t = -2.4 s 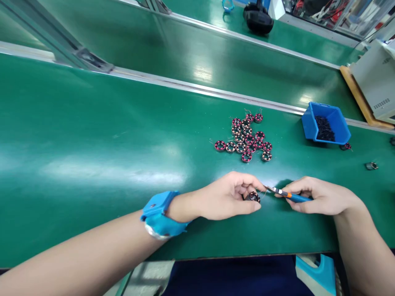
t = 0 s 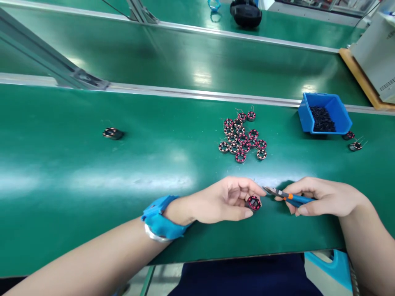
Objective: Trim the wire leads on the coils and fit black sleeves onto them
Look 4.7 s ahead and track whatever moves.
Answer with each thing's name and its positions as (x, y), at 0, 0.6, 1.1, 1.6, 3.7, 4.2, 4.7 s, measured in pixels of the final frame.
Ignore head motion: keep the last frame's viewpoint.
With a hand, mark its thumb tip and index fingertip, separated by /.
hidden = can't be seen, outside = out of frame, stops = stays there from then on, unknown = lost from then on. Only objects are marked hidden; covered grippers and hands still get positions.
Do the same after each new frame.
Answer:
blue and orange wire cutters: (288, 197) (288, 199) (288, 199) (288, 199) hidden (273, 165) (276, 166)
black ring coil with pink winding: (254, 203) (254, 208) (254, 207) (255, 208) (113, 144) stops
black ring coil with copper winding: (224, 147) (224, 147) (224, 147) (224, 147) (234, 172) (264, 193) (264, 196)
left hand: (256, 220)/(266, 199) (255, 223)/(268, 204) (255, 222)/(267, 204) (254, 222)/(267, 206) (242, 178)/(235, 167) (273, 207)/(259, 191) (271, 210)/(257, 194)

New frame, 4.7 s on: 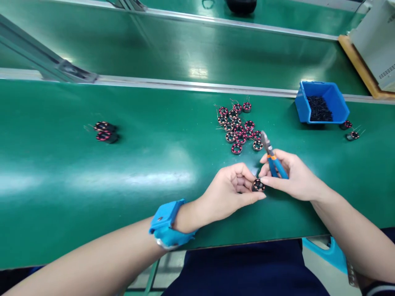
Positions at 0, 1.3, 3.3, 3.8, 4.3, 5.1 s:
blue and orange wire cutters: (272, 156) hidden hidden hidden (283, 182) (282, 180)
black ring coil with copper winding: (259, 186) (244, 190) (246, 200) (245, 201) (247, 201) (95, 110)
left hand: (267, 200)/(253, 185) (255, 206)/(259, 187) (254, 219)/(262, 198) (255, 218)/(264, 199) (252, 215)/(259, 197) (233, 149)/(228, 138)

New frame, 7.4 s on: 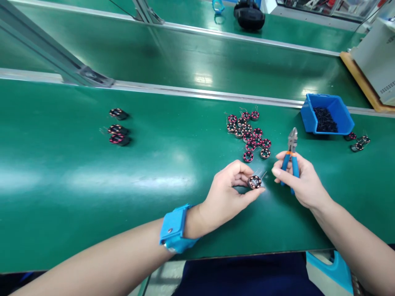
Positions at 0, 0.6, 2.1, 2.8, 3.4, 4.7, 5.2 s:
blue and orange wire cutters: (291, 153) (278, 156) (279, 192) (279, 192) (281, 191) (283, 186) (281, 188)
black ring coil with copper winding: (254, 182) (253, 185) (245, 192) (245, 192) (246, 197) (238, 187) (223, 180)
left hand: (265, 190)/(254, 180) (268, 196)/(252, 183) (261, 208)/(256, 187) (261, 208)/(258, 188) (259, 220)/(258, 193) (251, 202)/(250, 179) (234, 193)/(231, 171)
right hand: (270, 170)/(276, 159) (261, 178)/(267, 166) (281, 212)/(265, 202) (280, 209)/(266, 202) (284, 211)/(280, 208) (284, 203)/(271, 195) (282, 205)/(268, 195)

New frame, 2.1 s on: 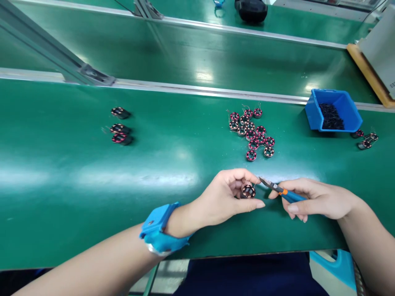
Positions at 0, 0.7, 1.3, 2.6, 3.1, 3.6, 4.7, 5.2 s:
blue and orange wire cutters: (283, 192) (283, 192) (285, 191) (287, 186) (285, 187) (284, 188) (285, 160) (282, 160)
black ring coil with copper winding: (248, 192) (248, 191) (248, 196) (241, 186) (226, 178) (216, 167) (133, 127) (133, 127)
black ring coil with copper winding: (234, 125) (234, 125) (234, 125) (234, 125) (234, 125) (234, 125) (265, 186) (259, 193)
left hand: (264, 208)/(259, 186) (265, 208)/(261, 187) (263, 221)/(262, 192) (254, 202)/(253, 178) (237, 192)/(233, 170) (219, 174)/(216, 155) (268, 198)/(261, 183) (270, 211)/(260, 189)
right hand: (285, 213)/(268, 201) (284, 209)/(269, 201) (288, 211)/(284, 208) (288, 203)/(274, 195) (286, 204)/(272, 194) (286, 205)/(272, 197) (266, 181)/(268, 161) (270, 178)/(272, 163)

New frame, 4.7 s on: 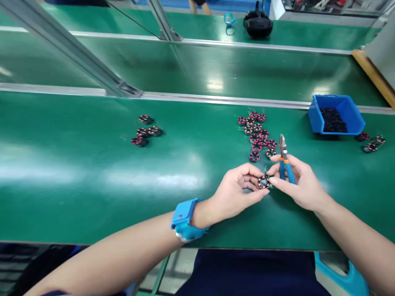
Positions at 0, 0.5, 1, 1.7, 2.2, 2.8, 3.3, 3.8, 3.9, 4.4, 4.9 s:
blue and orange wire cutters: (284, 160) (284, 161) (280, 159) (291, 162) (290, 191) (291, 193) (290, 186) (286, 191) stops
black ring coil with copper winding: (264, 182) (259, 190) (265, 186) (261, 188) (253, 190) (254, 192) (254, 192) (256, 192) (256, 192) (255, 194) (255, 197)
left hand: (268, 195)/(261, 181) (270, 208)/(261, 188) (274, 200)/(262, 185) (268, 204)/(266, 181) (263, 208)/(267, 189) (261, 209)/(268, 192) (261, 209)/(268, 189) (264, 207)/(268, 189) (264, 207)/(268, 190) (264, 209)/(268, 190) (263, 215)/(265, 193)
right hand: (266, 179)/(269, 161) (271, 178)/(274, 164) (267, 173)/(270, 164) (284, 180)/(278, 169) (293, 208)/(282, 203) (294, 212)/(281, 205) (291, 203)/(280, 199) (286, 209)/(286, 207) stops

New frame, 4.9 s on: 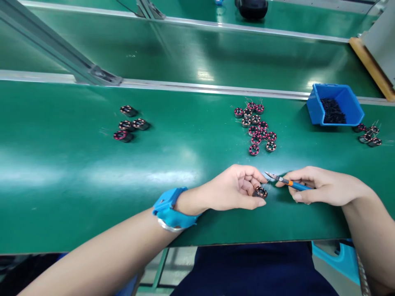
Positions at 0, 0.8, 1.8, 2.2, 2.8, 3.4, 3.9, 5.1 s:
right hand: (291, 200)/(288, 200) (292, 203)/(288, 201) (289, 200)/(284, 199) (288, 200)/(283, 201) (289, 201)/(288, 200) (289, 203)/(291, 204) (292, 201)/(287, 199) (289, 192)/(287, 194)

